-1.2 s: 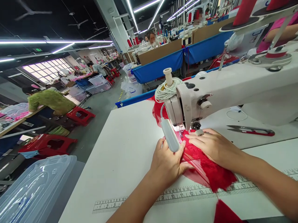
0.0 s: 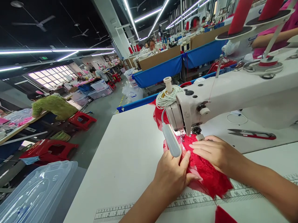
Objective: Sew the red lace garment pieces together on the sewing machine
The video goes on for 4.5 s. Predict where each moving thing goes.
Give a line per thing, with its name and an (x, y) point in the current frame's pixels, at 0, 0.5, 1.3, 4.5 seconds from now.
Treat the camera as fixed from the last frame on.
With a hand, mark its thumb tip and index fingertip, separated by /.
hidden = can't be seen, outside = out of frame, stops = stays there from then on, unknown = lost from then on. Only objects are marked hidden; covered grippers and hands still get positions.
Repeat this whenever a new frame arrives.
red lace garment piece: (203, 167) (200, 165) (196, 159) (174, 138)
red sheer fabric piece: (223, 216) (223, 216) (223, 216) (185, 200)
left hand: (203, 179)/(189, 152) (198, 173)/(186, 150) (192, 166)/(185, 145) (194, 155)/(183, 165)
right hand: (200, 154)/(193, 155) (203, 150)/(190, 151) (205, 147)/(188, 145) outside

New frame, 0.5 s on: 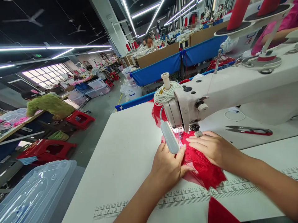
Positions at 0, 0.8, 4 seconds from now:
red lace garment piece: (199, 161) (195, 156) (173, 136)
red sheer fabric piece: (220, 213) (220, 213) (184, 196)
left hand: (197, 169)/(185, 147) (191, 162)/(184, 142) (192, 151)/(182, 161)
right hand: (201, 147)/(189, 148) (203, 144)/(187, 142) outside

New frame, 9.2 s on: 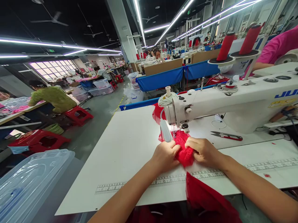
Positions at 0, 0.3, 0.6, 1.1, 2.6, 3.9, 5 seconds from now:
red lace garment piece: (183, 149) (180, 140) (180, 140) (181, 141) (181, 140) (184, 136) (180, 135)
left hand: (178, 154)/(175, 154) (174, 144)/(173, 152) (179, 145)/(174, 156) (181, 149)/(173, 157) (169, 144)/(169, 147) (174, 140)/(173, 142) (173, 139)/(173, 144)
right hand: (195, 149)/(189, 150) (190, 143)/(187, 140) (191, 138)/(189, 141) (192, 139)/(188, 141) (184, 140)/(188, 144) (189, 134)/(184, 133) (185, 136)/(187, 136)

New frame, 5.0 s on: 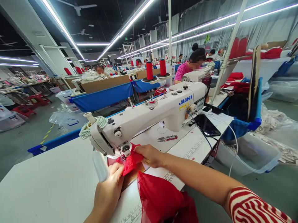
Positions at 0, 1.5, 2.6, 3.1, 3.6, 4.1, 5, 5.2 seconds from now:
red lace garment piece: (131, 160) (135, 178) (134, 177) stops
left hand: (121, 172)/(125, 176) (137, 191)/(130, 178) (136, 195)/(130, 176) (137, 194)/(129, 174) (140, 195)/(129, 173) (140, 194)/(127, 170) (139, 191)/(128, 175) (138, 191)/(127, 174)
right hand: (134, 160)/(136, 159) (137, 169)/(137, 175) (137, 170)/(140, 173) (135, 174)/(140, 172) (138, 172)/(141, 171) (138, 169)/(139, 170) (135, 168)/(140, 172) (134, 170)/(140, 173)

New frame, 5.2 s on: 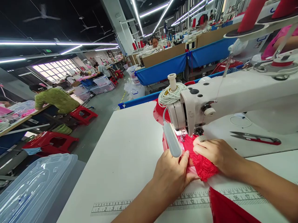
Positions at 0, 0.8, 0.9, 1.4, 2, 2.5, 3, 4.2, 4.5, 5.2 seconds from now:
red lace garment piece: (196, 158) (196, 156) (195, 156) (195, 156) (194, 153) (189, 143) (190, 145) (189, 146) (190, 151) (193, 150)
left hand: (204, 178)/(187, 152) (203, 175)/(188, 150) (203, 175)/(188, 150) (203, 177)/(187, 149) (179, 157)/(187, 165) (185, 152)/(185, 150) (182, 151)/(184, 156) (189, 153)/(179, 159) (178, 155)/(183, 160) (208, 181)/(189, 161)
right hand: (197, 152)/(203, 158) (200, 148)/(203, 156) (201, 147)/(203, 156) (202, 147)/(204, 156) (201, 160)/(195, 156) (196, 144)/(199, 152) (195, 148)/(191, 147) (198, 148)/(193, 148) (204, 153)/(192, 151) (214, 154)/(203, 158)

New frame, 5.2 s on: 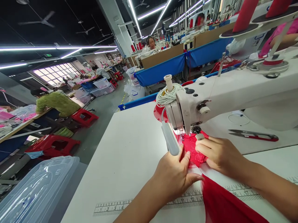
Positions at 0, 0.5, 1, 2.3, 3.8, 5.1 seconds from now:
red lace garment piece: (191, 149) (191, 149) (190, 148) (190, 146) (186, 140) (187, 146)
left hand: (206, 178)/(189, 159) (210, 185)/(189, 156) (204, 176)/(186, 152) (204, 180)/(186, 149) (184, 149)/(187, 155) (201, 174)/(187, 161)
right hand: (212, 152)/(201, 156) (212, 151)/(207, 157) (212, 149)/(205, 155) (207, 145)/(199, 149) (192, 151)/(190, 150) (202, 148)/(199, 155)

